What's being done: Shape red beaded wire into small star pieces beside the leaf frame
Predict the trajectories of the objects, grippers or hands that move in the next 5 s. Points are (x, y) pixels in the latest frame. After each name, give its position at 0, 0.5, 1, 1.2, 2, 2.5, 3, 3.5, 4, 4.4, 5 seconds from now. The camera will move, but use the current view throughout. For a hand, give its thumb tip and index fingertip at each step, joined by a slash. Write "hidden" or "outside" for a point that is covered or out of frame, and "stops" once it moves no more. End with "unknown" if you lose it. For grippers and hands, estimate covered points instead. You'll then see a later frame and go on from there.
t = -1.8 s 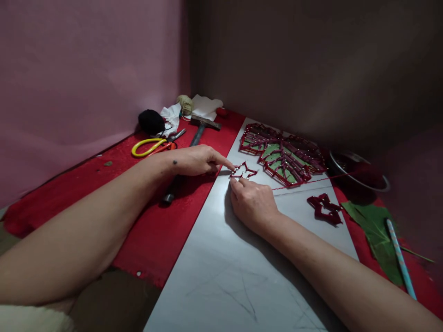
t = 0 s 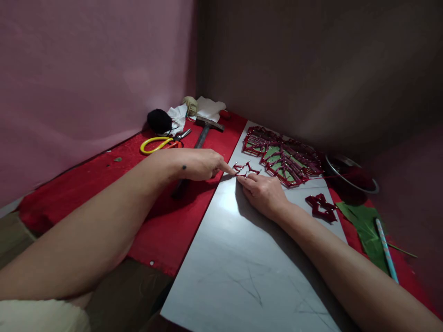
left hand: (216, 172)/(233, 174) (217, 173)/(231, 182) (223, 168)/(238, 171) (224, 171)/(238, 173) (235, 163)/(235, 166) (234, 163)/(232, 167) (239, 163)/(240, 166) (250, 161)/(243, 164) (251, 155)/(247, 157) (238, 174)/(239, 175) (239, 172)/(235, 172)
right hand: (244, 183)/(238, 181) (245, 184)/(236, 180) (245, 183)/(236, 181) (245, 184)/(236, 183) (246, 184)/(236, 183) (245, 185)/(237, 185) (245, 184)/(237, 185) (246, 185)/(239, 186) (246, 184)/(238, 186) (247, 185)/(237, 182) (257, 177)/(251, 178)

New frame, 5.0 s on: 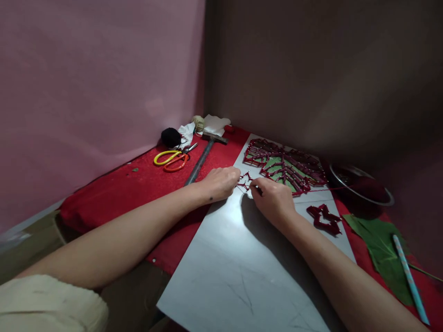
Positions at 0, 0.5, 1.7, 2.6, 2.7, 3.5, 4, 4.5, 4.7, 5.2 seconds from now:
left hand: (238, 181)/(235, 182) (238, 181)/(237, 181) (235, 181)/(239, 178) (241, 184)/(243, 188) (238, 183)/(242, 188) (235, 187)/(244, 191) (237, 186)/(249, 188) (239, 191)/(250, 190) stops
right hand: (254, 186)/(250, 187) (254, 182)/(248, 181) (249, 185)/(249, 187) (249, 199)/(244, 190) (251, 200)/(247, 191) (253, 182)/(252, 183) (255, 196)/(250, 190) (257, 198)/(249, 190) (263, 188)/(258, 190) (256, 175)/(256, 178)

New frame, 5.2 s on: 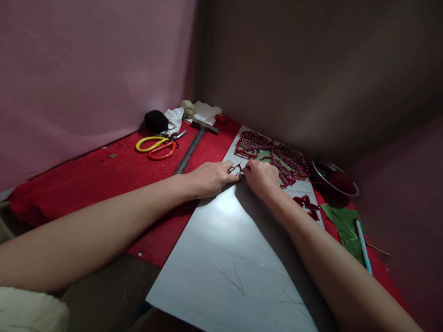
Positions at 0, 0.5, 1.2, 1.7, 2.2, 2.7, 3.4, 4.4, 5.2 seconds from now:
left hand: (230, 182)/(238, 181) (231, 182)/(242, 180) (226, 170)/(229, 169) (225, 173)/(225, 176) (223, 168)/(225, 166) (224, 170)/(225, 172) (224, 170)/(226, 171) (222, 171)/(226, 164) (234, 190)/(237, 186)
right hand: (248, 167)/(246, 170) (248, 183)/(242, 178) stops

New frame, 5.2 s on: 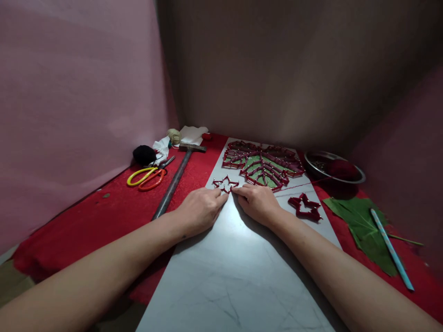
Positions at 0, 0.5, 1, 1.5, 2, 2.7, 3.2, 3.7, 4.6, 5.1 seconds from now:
red thread forming a small star: (226, 185) (230, 184) (234, 186) (235, 185) (237, 184) (234, 186) (233, 184) stops
left hand: (223, 204)/(228, 200) (222, 198)/(228, 190) (233, 191)/(230, 189) (234, 190)/(234, 193) (235, 191)/(234, 194) (231, 190)/(234, 184) (233, 191)/(236, 181) (234, 191)/(238, 184) (239, 199)/(238, 186) (239, 199)/(237, 186)
right hand: (239, 195)/(232, 193) (240, 195)/(232, 192) (241, 194)/(232, 191) (245, 192)/(237, 191) (250, 175)/(249, 179) (244, 190)/(240, 189) (245, 191)/(240, 191) (246, 190)/(238, 187) (248, 190)/(239, 188) (250, 175)/(250, 179)

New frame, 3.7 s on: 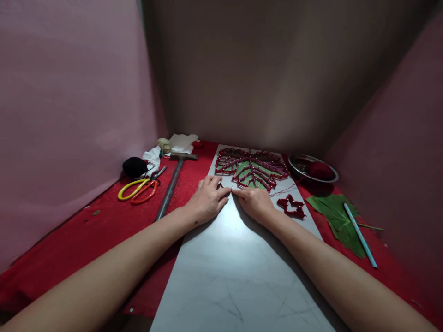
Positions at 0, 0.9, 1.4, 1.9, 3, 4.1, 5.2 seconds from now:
left hand: (228, 197)/(231, 191) (233, 204)/(232, 192) (233, 205)/(230, 192) (233, 202)/(227, 193) (224, 196)/(224, 190) (224, 199)/(223, 194) (223, 193)/(218, 183)
right hand: (239, 195)/(231, 192) (241, 195)/(232, 193) (242, 181)/(242, 184) unknown

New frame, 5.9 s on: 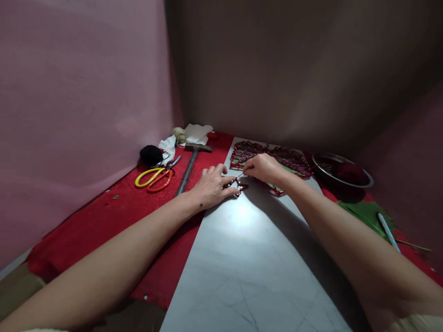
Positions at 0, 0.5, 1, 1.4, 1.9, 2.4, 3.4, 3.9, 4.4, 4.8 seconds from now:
red thread forming a small star: (238, 185) (231, 189) stops
left hand: (239, 191)/(237, 181) (225, 188)/(224, 185) (218, 178)/(223, 173) (226, 186)/(234, 182) (224, 188)/(232, 184) (214, 176)/(221, 175) (212, 180)/(214, 172) (213, 179)/(220, 176) (218, 184)/(225, 182) (217, 187)/(221, 192)
right hand: (247, 172)/(242, 173) (226, 175)/(228, 173) (238, 184)/(236, 188) (240, 186)/(238, 190) (238, 176)/(235, 177) (228, 177)/(228, 175) (214, 184)/(216, 187) (233, 179)/(229, 183) (235, 185)/(227, 189) (236, 179)/(229, 180)

